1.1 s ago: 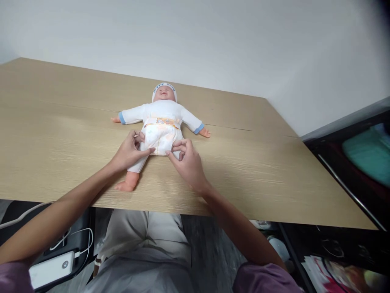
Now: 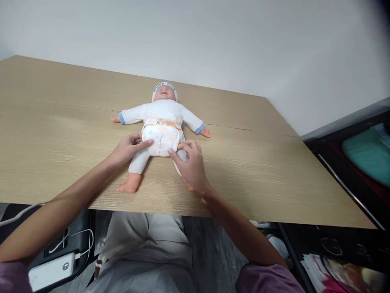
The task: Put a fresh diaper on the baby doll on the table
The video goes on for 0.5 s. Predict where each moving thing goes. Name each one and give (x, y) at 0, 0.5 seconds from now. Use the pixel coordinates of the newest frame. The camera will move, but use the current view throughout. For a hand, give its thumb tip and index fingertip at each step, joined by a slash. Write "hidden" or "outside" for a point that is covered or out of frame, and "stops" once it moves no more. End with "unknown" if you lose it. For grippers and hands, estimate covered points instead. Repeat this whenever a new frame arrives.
left hand: (156, 140)/(154, 141) (144, 131)/(144, 134)
right hand: (171, 150)/(174, 152) (183, 153)/(183, 148)

